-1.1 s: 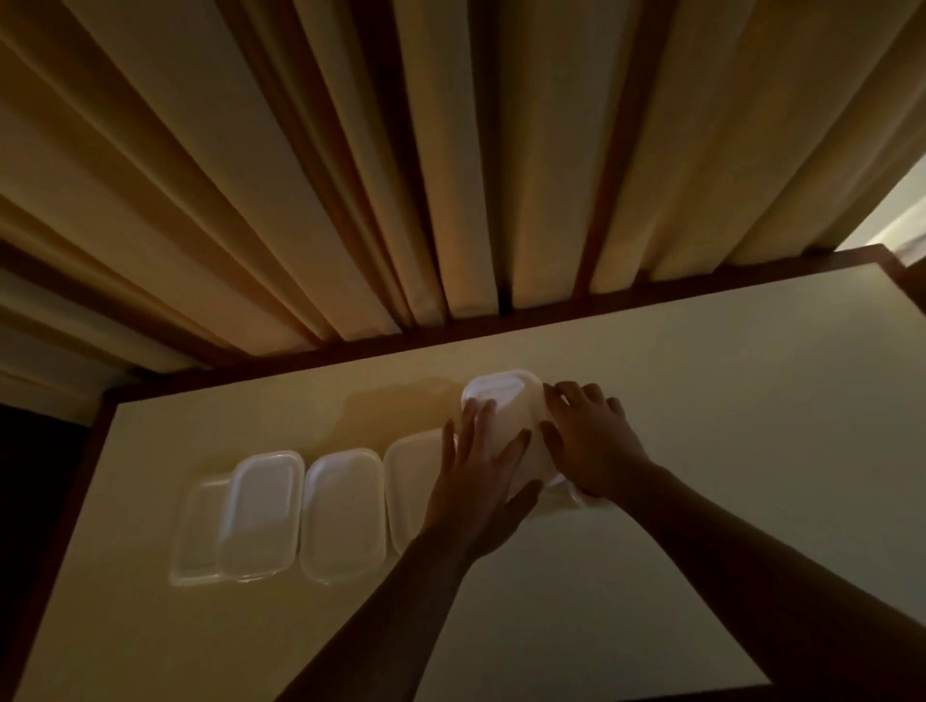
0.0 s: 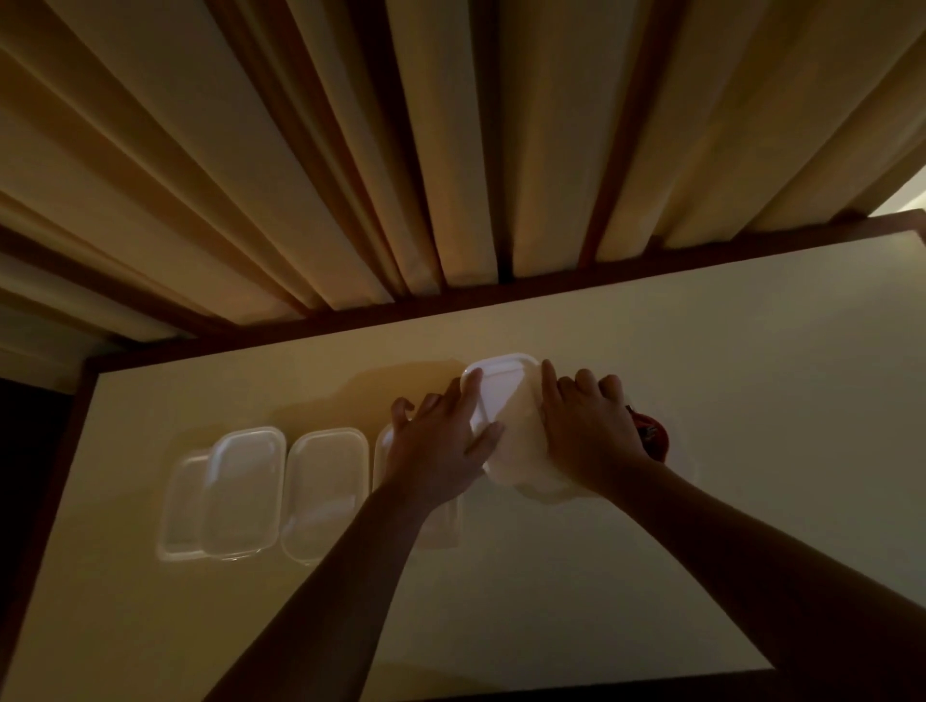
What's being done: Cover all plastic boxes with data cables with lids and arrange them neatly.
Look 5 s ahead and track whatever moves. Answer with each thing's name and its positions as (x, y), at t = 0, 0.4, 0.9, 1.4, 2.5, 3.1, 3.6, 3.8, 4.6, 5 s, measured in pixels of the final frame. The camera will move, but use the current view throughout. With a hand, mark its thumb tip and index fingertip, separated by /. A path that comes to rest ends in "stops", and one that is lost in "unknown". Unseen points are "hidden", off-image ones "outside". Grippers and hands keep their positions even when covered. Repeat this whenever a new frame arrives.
translucent white plastic lid: (517, 418) (530, 425) (527, 424) (527, 421) (527, 423) (522, 425) (516, 458) stops
left hand: (499, 422)/(475, 368) (510, 424)/(492, 369) (503, 415)/(485, 366) (505, 475)/(490, 469) (505, 437)/(502, 389) (508, 449)/(499, 388) (453, 509)/(434, 460) (454, 508)/(432, 464) (486, 477)/(485, 419) (508, 508)/(477, 412)
right hand: (551, 430)/(561, 370) (544, 462)/(554, 371) (511, 441)/(550, 369) (521, 431)/(548, 370) (509, 436)/(521, 381) (508, 440)/(521, 384) (494, 482)/(508, 419) (485, 471)/(506, 409) (494, 470)/(497, 418) (507, 458)/(512, 404)

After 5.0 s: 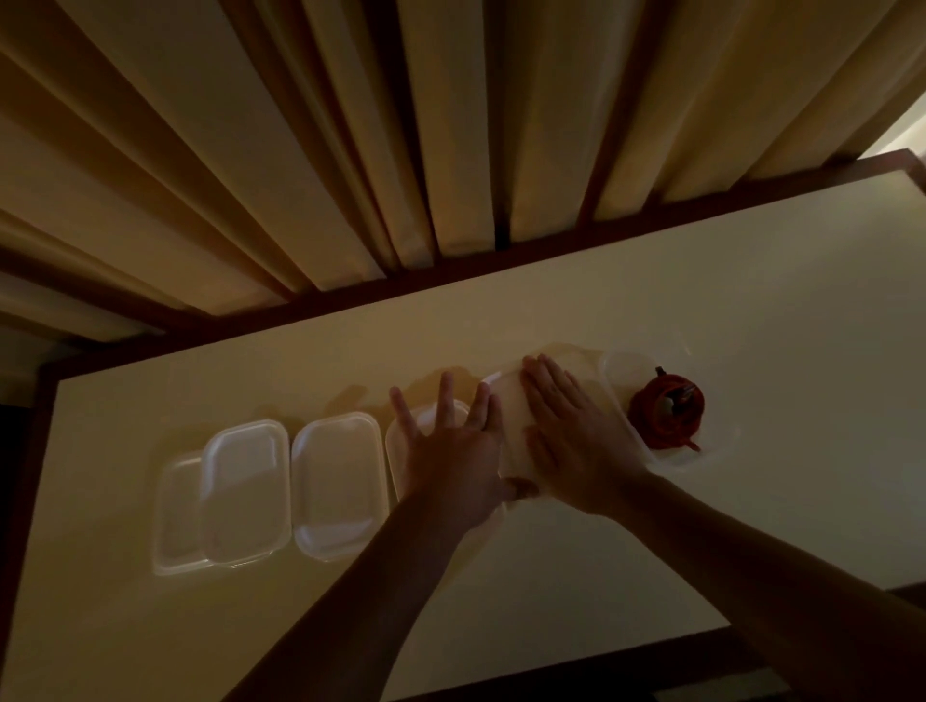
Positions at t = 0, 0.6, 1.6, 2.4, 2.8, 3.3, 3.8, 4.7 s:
translucent white plastic lid: (190, 512) (190, 512) (181, 517) (430, 419) (708, 408) (668, 397) (668, 394) (643, 398)
left hand: (537, 476)/(493, 381) (533, 477)/(495, 384) (195, 544)/(140, 549) (443, 499)/(426, 454) (664, 419)/(644, 362) (653, 399)/(622, 351) (693, 451)/(609, 353) (628, 438)/(578, 365)
right hand: (531, 425)/(529, 369) (547, 416)/(537, 359) (223, 532)/(225, 487) (458, 402)/(440, 398) (755, 378)/(740, 367) (690, 394)/(677, 332) (694, 395)/(668, 337) (626, 408)/(616, 351)

